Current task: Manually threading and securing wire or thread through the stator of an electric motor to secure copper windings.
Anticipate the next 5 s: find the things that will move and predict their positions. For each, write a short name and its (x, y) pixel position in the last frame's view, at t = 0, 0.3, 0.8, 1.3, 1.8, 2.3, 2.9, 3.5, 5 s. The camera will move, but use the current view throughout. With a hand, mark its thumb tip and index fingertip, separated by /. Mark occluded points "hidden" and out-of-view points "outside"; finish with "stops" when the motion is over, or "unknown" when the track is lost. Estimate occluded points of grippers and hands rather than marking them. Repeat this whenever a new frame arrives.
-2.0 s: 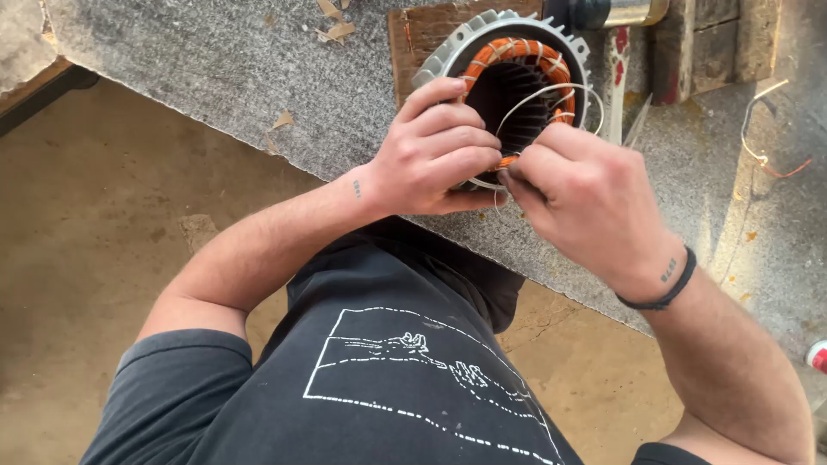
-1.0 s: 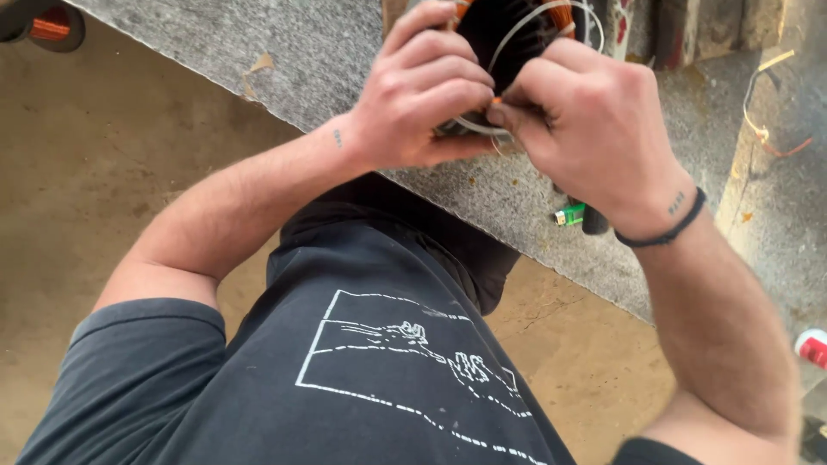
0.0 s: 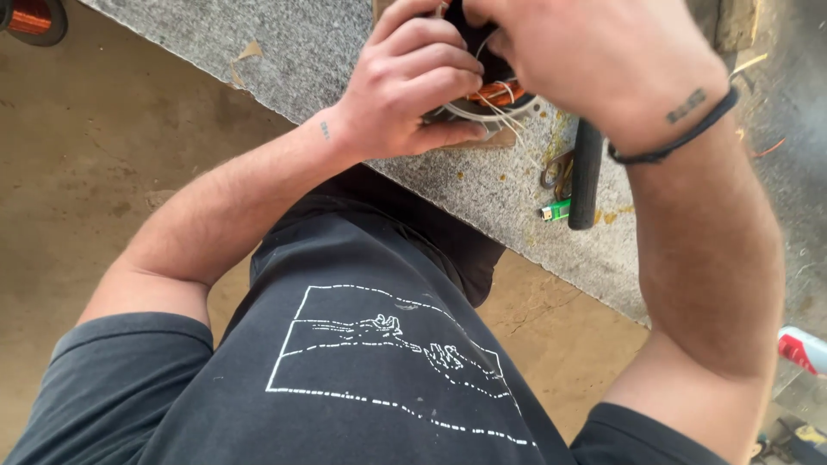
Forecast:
electric motor stator with copper windings: (481, 52) (478, 45) (493, 26) (486, 17) (483, 9) (485, 5) outside outside (494, 37)
white lacing cord: (501, 114) (495, 109) (634, 81) (663, 71) outside (584, 0) outside (569, 80) (563, 119)
left hand: (476, 131)/(465, 87) (469, 127)/(462, 85) (484, 132)/(469, 85) (479, 129)/(469, 86) (479, 122)/(470, 83) (481, 123)/(470, 83) (484, 112)/(462, 73) (448, 73)/(459, 78) (471, 86)/(479, 97)
right hand: (498, 30)/(506, 17) (503, 32)/(514, 18) (742, 126)/(649, 122) (748, 100)/(763, 83) (486, 112)/(500, 79) (488, 107)/(499, 87) (492, 108)/(507, 92) (505, 147)/(521, 137) (505, 161)/(506, 146)

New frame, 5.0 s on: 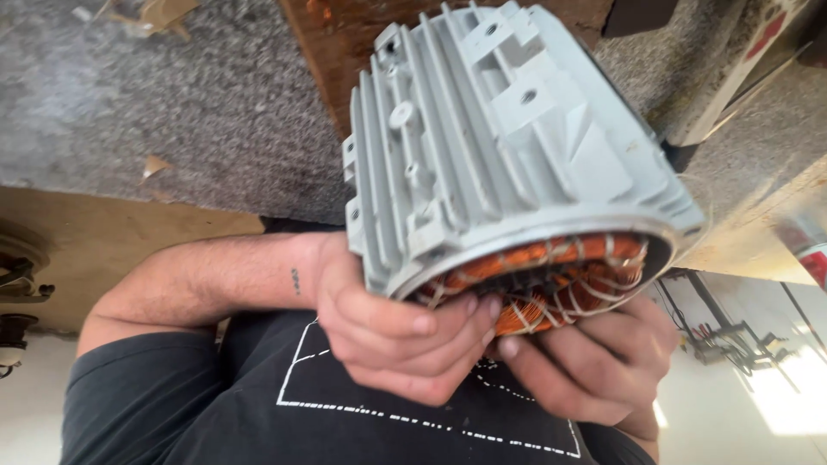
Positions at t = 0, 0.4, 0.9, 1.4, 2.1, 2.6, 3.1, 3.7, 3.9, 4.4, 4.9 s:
electric motor stator with copper windings: (510, 174) (549, 204) (573, 262) (571, 290) (533, 295) (536, 286) (523, 295) (553, 339) (543, 349) (516, 373) (491, 318)
white lacing cord: (601, 294) (687, 276) (665, 337) (602, 383) (640, 462) (644, 464) (587, 343) outside outside outside (479, 444)
left hand: (449, 320)/(466, 312) (455, 330)/(466, 333) (461, 329)/(470, 323) (461, 319)/(467, 323) (460, 323)/(459, 334) (483, 336)/(468, 334) (494, 347)/(474, 344) (496, 365)/(494, 369) (499, 373)/(493, 371) (501, 393)/(486, 383) (537, 373)/(442, 323)
right hand: (505, 335)/(501, 352) (502, 351)/(513, 338) (496, 343)/(527, 357) (498, 389)/(513, 391) (486, 420)/(511, 416) (496, 417)/(519, 452) (652, 388)/(807, 299) outside outside outside outside

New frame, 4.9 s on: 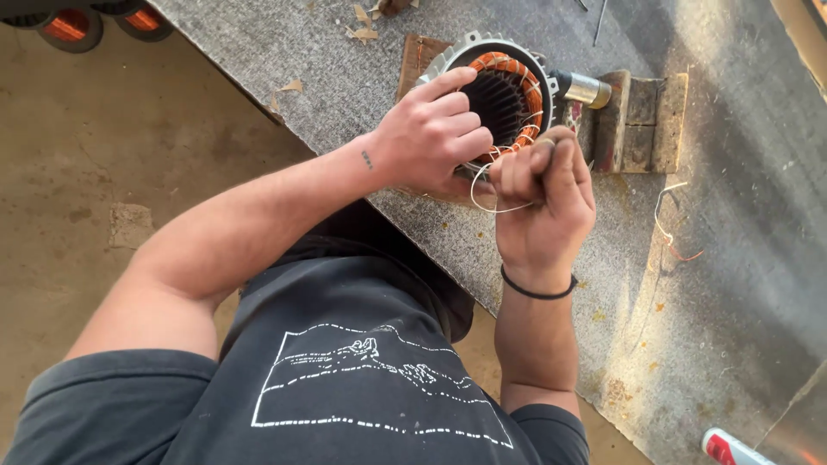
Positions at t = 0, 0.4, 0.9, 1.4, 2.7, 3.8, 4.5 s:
electric motor stator with copper windings: (491, 103) (497, 92) (494, 91) (498, 89) (495, 113) (497, 95) (511, 130)
white lacing cord: (481, 204) (478, 211) (486, 171) (486, 170) (484, 194) (521, 212) (515, 232)
left hand: (499, 190)/(462, 146) (498, 169)/(462, 131) (485, 159)/(453, 128) (490, 166)/(450, 118) (464, 188)/(484, 154) (487, 145)/(489, 138) (501, 159)/(503, 153)
right hand: (570, 146)/(540, 152) (550, 184)/(523, 179) (484, 200)/(472, 194) (520, 205)/(495, 206) (470, 278)/(463, 274) (481, 173)/(497, 148) (476, 204)/(505, 173)

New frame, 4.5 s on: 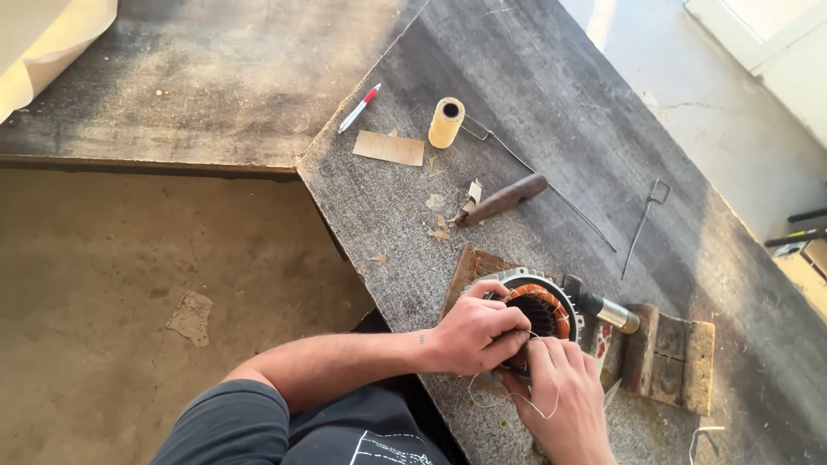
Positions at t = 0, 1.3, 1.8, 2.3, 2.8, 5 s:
left hand: (522, 338)/(523, 334) (518, 337)/(519, 337) (519, 336)/(519, 337) (517, 338)/(518, 338) (521, 337)/(521, 336) (498, 379)/(516, 341)

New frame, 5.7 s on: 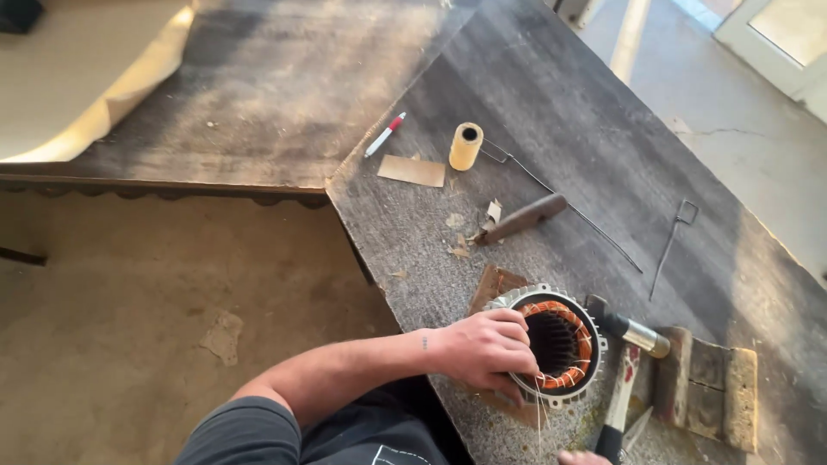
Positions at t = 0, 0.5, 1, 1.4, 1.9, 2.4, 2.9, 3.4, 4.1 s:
white lacing cord: hidden (560, 411) (552, 388) (548, 384) (552, 401) (549, 389) (577, 426) (564, 460) (557, 418)
left hand: (516, 414)/(532, 380) (523, 409)/(536, 378) (535, 414)/(540, 379) (536, 418)/(539, 380) (535, 417)/(540, 381) (534, 419)/(538, 382) (536, 419)/(542, 384) (538, 424)/(544, 387) (563, 412)/(544, 376)

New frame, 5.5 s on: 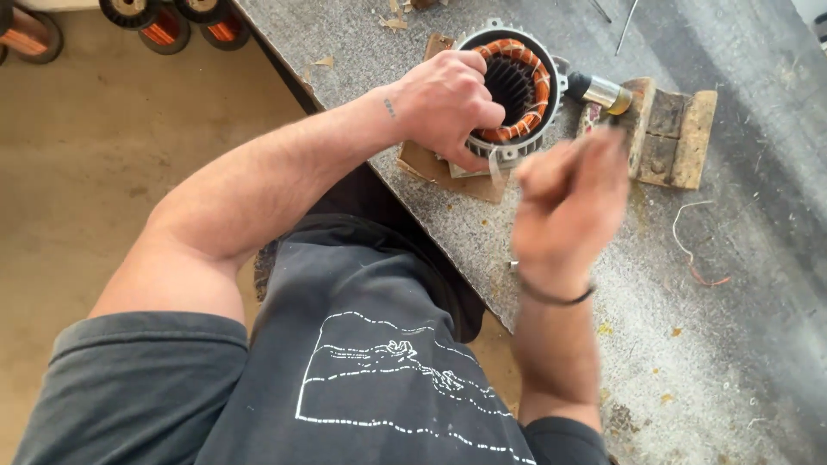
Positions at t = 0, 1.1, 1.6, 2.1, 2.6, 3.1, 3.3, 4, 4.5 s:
electric motor stator with copper windings: (504, 93) (509, 159) (484, 149) (491, 139) (482, 140) (512, 140) (513, 134) (513, 124) (516, 120)
white lacing cord: (496, 171) (514, 258) (537, 235) (554, 214) (569, 148) (582, 178) (578, 171) (572, 129) (567, 125)
flat dark rectangular piece: (561, 100) (561, 100) (561, 100) (553, 134) (570, 162) (578, 168) (582, 171) (596, 183) hidden
left hand: (484, 163)/(466, 124) (511, 240)/(493, 212) (505, 217)/(467, 199) (477, 186)/(441, 156) (499, 160)/(455, 154) (476, 186)/(456, 138) (481, 165)/(456, 111) (495, 156)/(463, 125) (503, 151)/(466, 119)
right hand: (602, 143)/(566, 168) (607, 261)/(564, 271) (589, 164)/(578, 164) (528, 197)/(534, 161) (508, 227)/(531, 197) (534, 184)/(564, 152) (549, 182)/(573, 165) (644, 247)/(602, 248) (692, 198)/(612, 206)

